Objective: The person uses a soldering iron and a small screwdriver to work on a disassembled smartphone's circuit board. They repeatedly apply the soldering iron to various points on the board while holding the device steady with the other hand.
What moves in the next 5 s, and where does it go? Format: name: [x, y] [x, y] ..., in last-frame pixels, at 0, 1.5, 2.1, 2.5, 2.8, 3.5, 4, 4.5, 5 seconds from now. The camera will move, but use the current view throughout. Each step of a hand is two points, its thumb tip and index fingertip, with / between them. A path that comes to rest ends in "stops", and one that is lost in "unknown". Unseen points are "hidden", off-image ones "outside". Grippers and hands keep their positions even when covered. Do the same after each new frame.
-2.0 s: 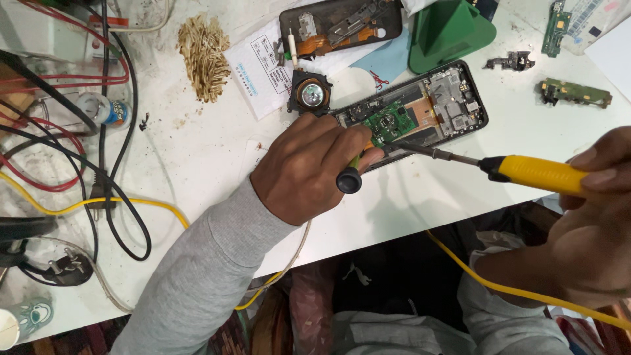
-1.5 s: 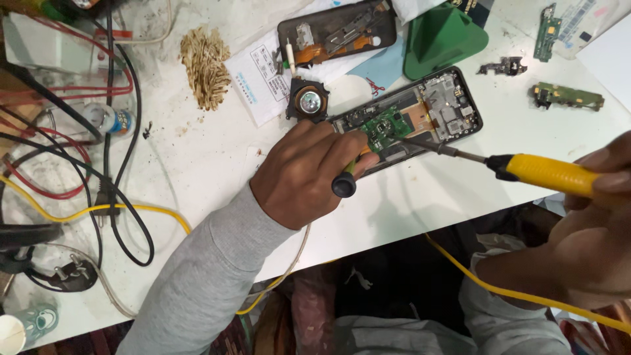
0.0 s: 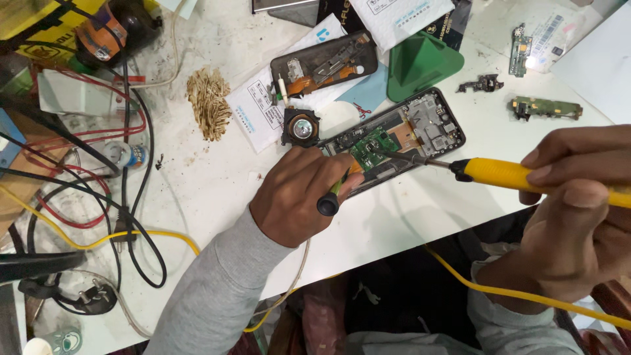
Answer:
yellow soldering iron: [487, 172] [493, 182] [490, 179] [494, 175] [504, 174] [482, 195] [559, 216] [605, 246] [546, 256]
small green and black screwdriver: [336, 189] [334, 186] [334, 185] [333, 185] [333, 185] [319, 168] [305, 183] [335, 220] [337, 231]
small green circuit board: [375, 149] [375, 149] [375, 149] [375, 149] [375, 149] [375, 149] [375, 149] [378, 164] [376, 172]
left hand: [359, 179]/[348, 164] [356, 178]/[344, 164] [356, 177]/[344, 163] [355, 176]/[343, 165] [355, 176]/[343, 163] [343, 166]/[339, 151] [330, 178]/[331, 159] [352, 214]/[347, 190] [354, 220]/[345, 197]
right hand: [587, 184]/[543, 177] [596, 193]/[547, 191] [610, 198]/[562, 193] [606, 188]/[564, 189] [605, 183]/[569, 189] [529, 220]/[516, 203] [583, 279]/[571, 248] outside/[601, 280] [568, 310]/[573, 235]

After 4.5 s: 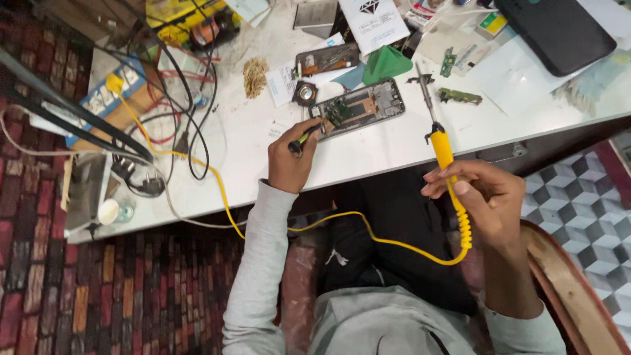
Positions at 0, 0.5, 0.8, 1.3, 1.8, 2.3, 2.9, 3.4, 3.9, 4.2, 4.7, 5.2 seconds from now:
yellow soldering iron: [441, 145] [417, 157] [404, 157] [414, 164] [405, 176] [400, 189] [403, 195] [401, 191] [395, 188] [391, 183] stops
small green and black screwdriver: [307, 136] [308, 147] [301, 142] [306, 149] [309, 146] [311, 144] [315, 147] stops
small green circuit board: [339, 111] [341, 123] [338, 117] [337, 125] stops
left hand: [317, 134]/[316, 118] [319, 142]/[315, 126] [313, 137]/[309, 121] [315, 146]/[310, 124] [318, 145]/[311, 121] [319, 142]/[312, 121] [323, 144]/[315, 123] stops
right hand: [459, 184]/[444, 170] [427, 189]/[431, 145] [407, 190]/[406, 158] [423, 185]/[417, 163] [415, 200]/[414, 172] [413, 208]/[412, 186] [415, 212]/[415, 190] [411, 209]/[412, 186] [402, 209]/[404, 180] [398, 206]/[398, 174] stops

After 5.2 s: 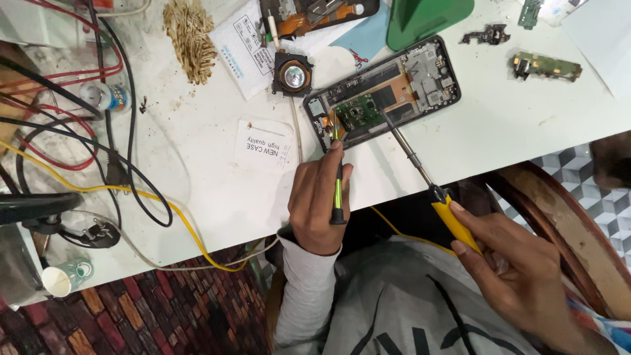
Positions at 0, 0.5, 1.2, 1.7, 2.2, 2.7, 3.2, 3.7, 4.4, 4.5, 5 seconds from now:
yellow soldering iron: [445, 210] [442, 208] [455, 208] [480, 212] [471, 207] [472, 203] [479, 202] [483, 198] [491, 197] stops
small green and black screwdriver: [337, 177] [341, 177] [344, 186] [337, 191] [339, 197] [337, 194] [315, 176] [295, 147] [321, 121] [330, 115] [294, 134]
small green circuit board: [359, 113] [359, 113] [359, 113] [363, 112] [369, 119] [367, 122] [371, 122] [376, 111] [384, 95] [386, 96] [367, 102]
left hand: [346, 164]/[334, 142] [347, 165]/[337, 143] [351, 171]/[341, 153] [345, 178]/[337, 160] [344, 187]/[342, 169] [344, 182]/[339, 164] [331, 167]/[325, 143] [275, 146]/[303, 138] [302, 121]/[328, 116] [308, 115]/[334, 114] [281, 133]/[296, 117]
right hand: [457, 250]/[455, 202] [454, 250]/[453, 202] [467, 250]/[471, 202] [482, 257]/[493, 206] [476, 249]/[484, 200] [478, 244]/[485, 197] [483, 243]/[492, 195] [486, 241]/[496, 192] [492, 238]/[502, 191] stops

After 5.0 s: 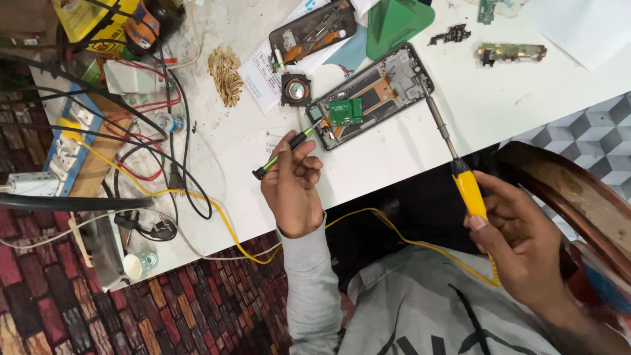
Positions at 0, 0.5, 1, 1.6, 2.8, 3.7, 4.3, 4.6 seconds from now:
yellow soldering iron: [466, 182] [436, 192] [416, 200] [429, 195] [421, 192] [414, 194] [425, 190] [420, 189]
small green and black screwdriver: [291, 147] [267, 178] [277, 198] [307, 185] [272, 192] [268, 201] hidden hidden
left hand: [279, 146]/[293, 134] [271, 179]/[268, 161] [294, 186]/[287, 170] [328, 174]/[322, 153] [294, 178]/[291, 160] [287, 193]/[284, 176] [239, 235]/[236, 217] [232, 243]/[230, 227]
right hand: [475, 221]/[477, 176] [448, 229]/[447, 183] [431, 233]/[426, 189] [442, 233]/[440, 187] [433, 225]/[434, 184] [424, 223]/[428, 180] [435, 218]/[441, 183] [430, 218]/[435, 183]

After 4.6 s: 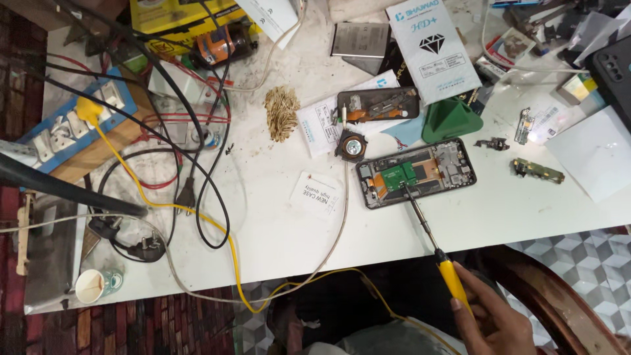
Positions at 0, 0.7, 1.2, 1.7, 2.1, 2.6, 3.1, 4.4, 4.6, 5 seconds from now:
yellow soldering iron: [447, 271] [451, 273] [454, 279] [462, 279] [458, 276] [458, 278] [435, 292] [291, 312] [285, 321] [222, 341]
small green and black screwdriver: hidden [310, 245] [307, 230] [313, 218] [320, 204] [308, 214] stops
left hand: [296, 285]/[298, 268] [324, 238]/[325, 222] [321, 233]/[318, 215] [340, 238]/[332, 210] [339, 229]/[335, 205] [379, 297]/[386, 300] [364, 354]/[363, 346] outside/[269, 314] outside/[266, 325] outside
right hand: [455, 301]/[461, 268] [459, 308]/[465, 271] [469, 314]/[463, 283] [474, 321]/[461, 294] [468, 319]/[459, 296] [472, 328]/[460, 301] [450, 327]/[434, 311] outside/[265, 340] outside/[264, 347] outside/[432, 336]

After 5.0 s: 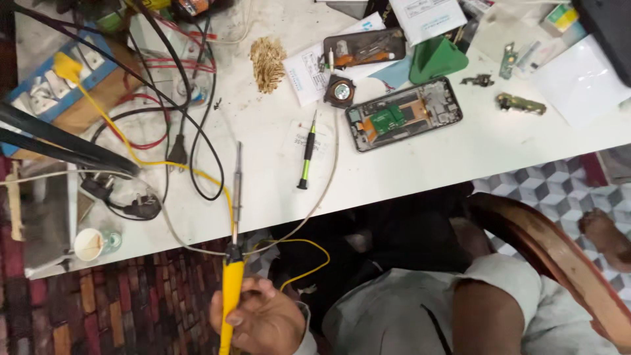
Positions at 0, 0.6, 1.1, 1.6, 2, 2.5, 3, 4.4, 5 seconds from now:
yellow soldering iron: [233, 273] [186, 301] [120, 301] [244, 157] [249, 148] [250, 146] [253, 148] [253, 146] [255, 138]
small green and black screwdriver: [309, 148] [309, 148] [309, 148] [309, 148] [309, 148] [309, 148] [309, 148] [309, 148] [399, 136]
left hand: [234, 314]/[224, 293] [221, 304]/[183, 314] [110, 338]/[108, 310] [241, 175]/[231, 157] [249, 163]/[239, 146] [251, 163]/[240, 147] [255, 165]/[242, 148] [254, 161]/[245, 144] [253, 155]/[247, 139]
right hand: [462, 299]/[442, 256] [484, 260]/[475, 235] [497, 219]/[490, 204] [493, 114]/[496, 113] [486, 53]/[492, 53] [433, 3]/[449, 10] [429, 20]/[427, 24] [322, 201]/[291, 194] [393, 146]/[390, 140]

